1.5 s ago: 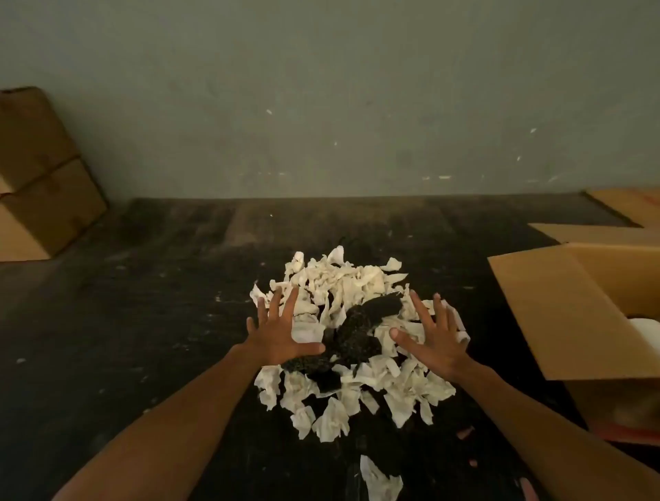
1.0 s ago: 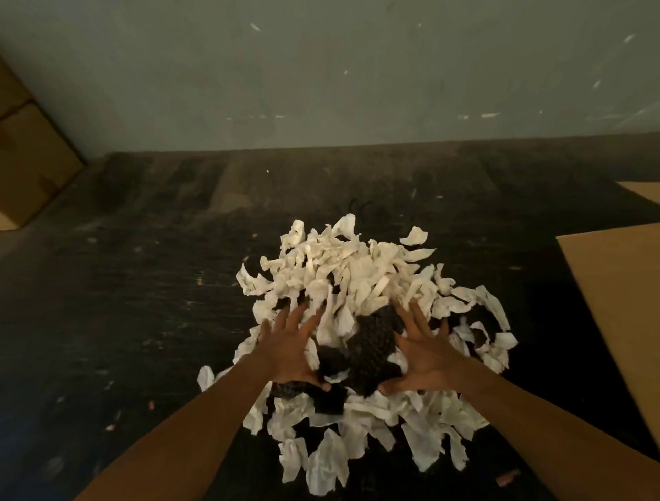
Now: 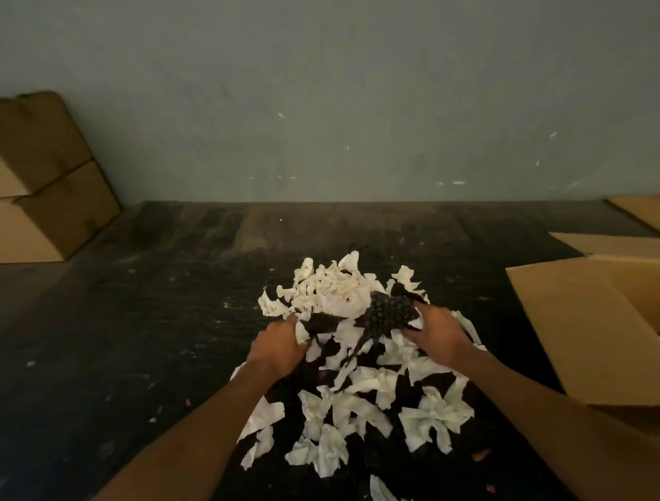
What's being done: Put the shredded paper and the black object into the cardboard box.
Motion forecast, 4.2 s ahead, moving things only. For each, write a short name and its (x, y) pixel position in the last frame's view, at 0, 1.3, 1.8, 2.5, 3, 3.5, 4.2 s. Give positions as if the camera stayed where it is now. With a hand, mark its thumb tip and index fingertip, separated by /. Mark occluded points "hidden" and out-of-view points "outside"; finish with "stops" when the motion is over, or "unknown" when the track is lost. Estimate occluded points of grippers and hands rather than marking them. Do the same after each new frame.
large black bubble wrap piece: (388, 313) outside outside outside outside outside outside
small black bubble wrap piece: (320, 324) outside outside outside outside outside (624, 351)
left hand: (311, 339)/(300, 321) outside/(657, 233) outside outside outside/(631, 369) outside/(636, 315) outside/(640, 373)
right hand: (399, 330)/(401, 303) outside outside outside outside outside outside

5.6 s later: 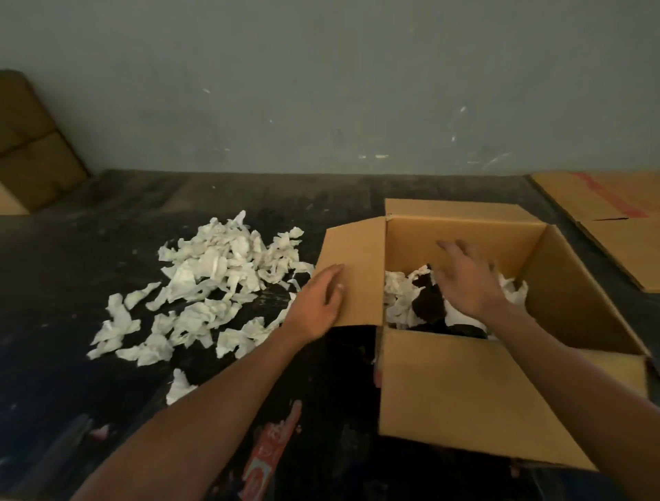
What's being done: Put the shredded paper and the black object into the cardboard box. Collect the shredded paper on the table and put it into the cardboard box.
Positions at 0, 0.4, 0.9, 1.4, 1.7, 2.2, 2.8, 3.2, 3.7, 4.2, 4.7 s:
shredded white paper: (217, 279) (217, 279) (217, 279) (220, 276) (225, 280) (222, 282) (240, 299) (227, 307) (237, 310) (243, 307) (203, 312)
left hand: (343, 284)/(341, 263) (191, 411)/(174, 368) (141, 433)/(121, 393) (148, 343)/(152, 339) (111, 307)/(96, 301) (138, 301)/(146, 290) (185, 242)/(173, 233) (192, 255)/(198, 261) (191, 214)/(189, 218) (227, 232)/(226, 238) (163, 231)/(172, 240)
right hand: (436, 266)/(440, 241) (221, 384)/(218, 346) (183, 445)/(224, 385) (171, 326)/(185, 300) (264, 288)/(286, 277) (190, 298)/(199, 292) (284, 236)/(303, 241) (221, 255)/(218, 262) (264, 210)/(276, 217) (238, 219)/(251, 227) (175, 229)/(169, 240)

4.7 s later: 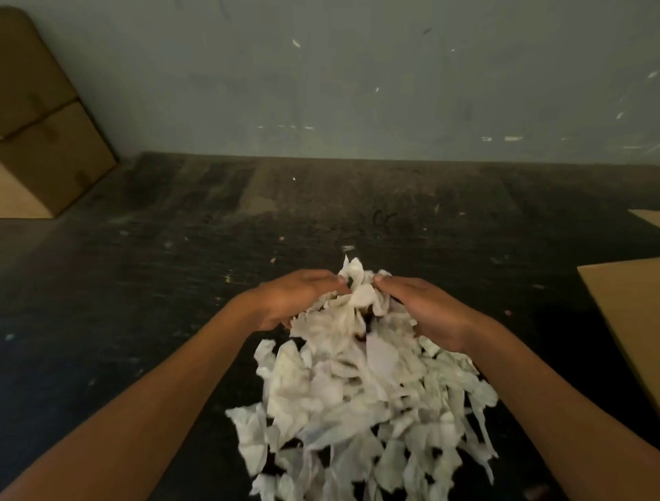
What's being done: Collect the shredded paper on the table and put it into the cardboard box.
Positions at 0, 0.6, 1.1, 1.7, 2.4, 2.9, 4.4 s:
shredded white paper: (359, 377) (360, 446) (361, 412) (358, 380) (409, 313) (610, 334) outside
left hand: (345, 278)/(351, 290) (287, 471)/(250, 359) (320, 461)/(329, 363) (319, 402)/(312, 388) (283, 335)/(278, 334) (323, 315)/(311, 326) outside
right hand: (374, 278)/(358, 294) (504, 369)/(504, 347) (379, 463)/(367, 374) (388, 413)/(397, 396) (439, 304)/(448, 302) (620, 318)/(626, 303) outside

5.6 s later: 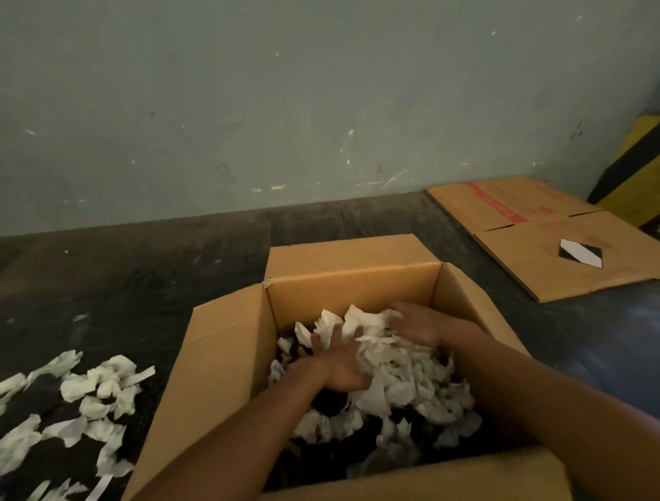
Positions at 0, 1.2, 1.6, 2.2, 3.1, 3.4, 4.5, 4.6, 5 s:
shredded white paper: (387, 377) (366, 356) (369, 366) outside outside outside outside outside outside
left hand: (376, 381)/(361, 328) (371, 448)/(371, 380) (354, 466)/(356, 444) (324, 377)/(330, 336) outside outside outside outside outside
right hand: (381, 320)/(382, 315) (405, 431)/(384, 367) (434, 446)/(416, 419) (368, 338)/(373, 295) outside outside (50, 454)/(91, 425) (15, 464)/(54, 432) outside

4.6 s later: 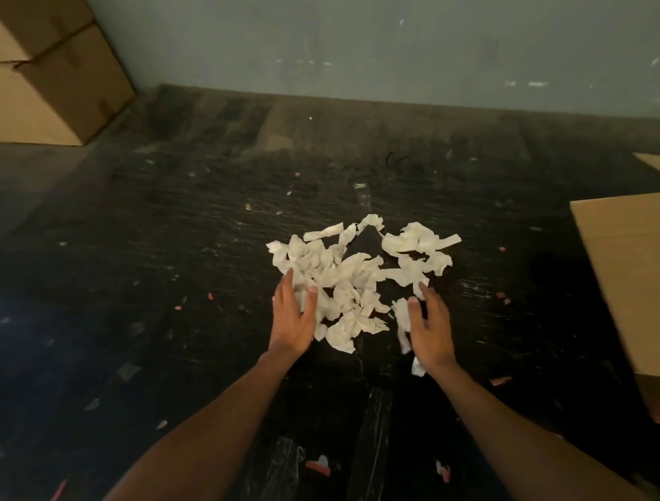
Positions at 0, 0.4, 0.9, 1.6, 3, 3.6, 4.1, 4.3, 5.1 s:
shredded white paper: (351, 281) (355, 286) (356, 282) (351, 307) (365, 313) (349, 288) (351, 281) (372, 277) outside
left hand: (315, 285)/(291, 267) (311, 256)/(292, 237) (314, 236)/(294, 227) (364, 406)/(349, 312) (357, 366)/(344, 286) (348, 308)/(341, 268) (341, 279)/(329, 279) (322, 269)/(317, 282) (462, 172)/(456, 206)
right hand: (411, 297)/(419, 282) (419, 233)/(407, 228) (401, 234)/(396, 232) (398, 305)/(410, 261) (402, 391)/(388, 311) (351, 316)/(352, 280) (362, 296)/(370, 272) (382, 286)/(392, 276) outside

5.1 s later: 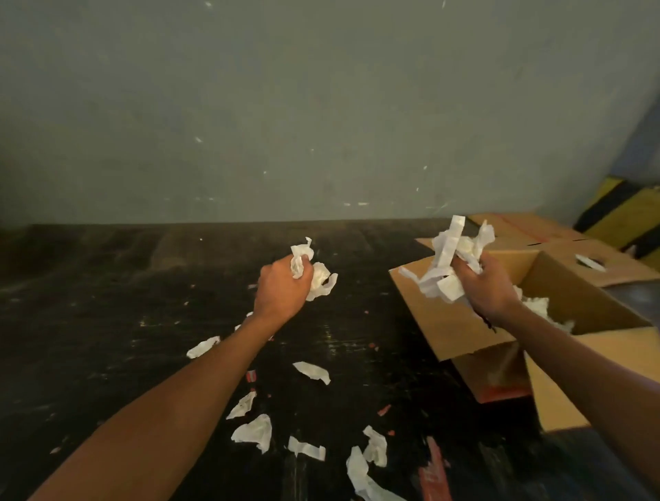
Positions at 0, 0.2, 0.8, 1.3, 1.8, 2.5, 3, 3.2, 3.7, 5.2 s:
shredded white paper: (443, 263) (533, 248) (562, 272) (550, 302) (512, 311) (515, 307) (530, 314) (530, 314) (530, 314) (242, 402)
left hand: (304, 258)/(307, 278) (386, 238)/(388, 258) (518, 245)/(519, 252) (546, 299)/(501, 263) (537, 332)/(498, 295) (521, 335)/(484, 302) (519, 274)/(505, 261) (505, 278)/(491, 254) outside/(333, 471) (227, 404)/(212, 394)
right hand: (451, 256)/(449, 262) (526, 241)/(520, 249) (559, 252)/(554, 251) (546, 264)/(537, 255) (510, 307)/(497, 295) (518, 318)/(502, 303) (532, 271)/(516, 257) (526, 285)/(510, 266) outside/(432, 459) (274, 373)/(275, 356)

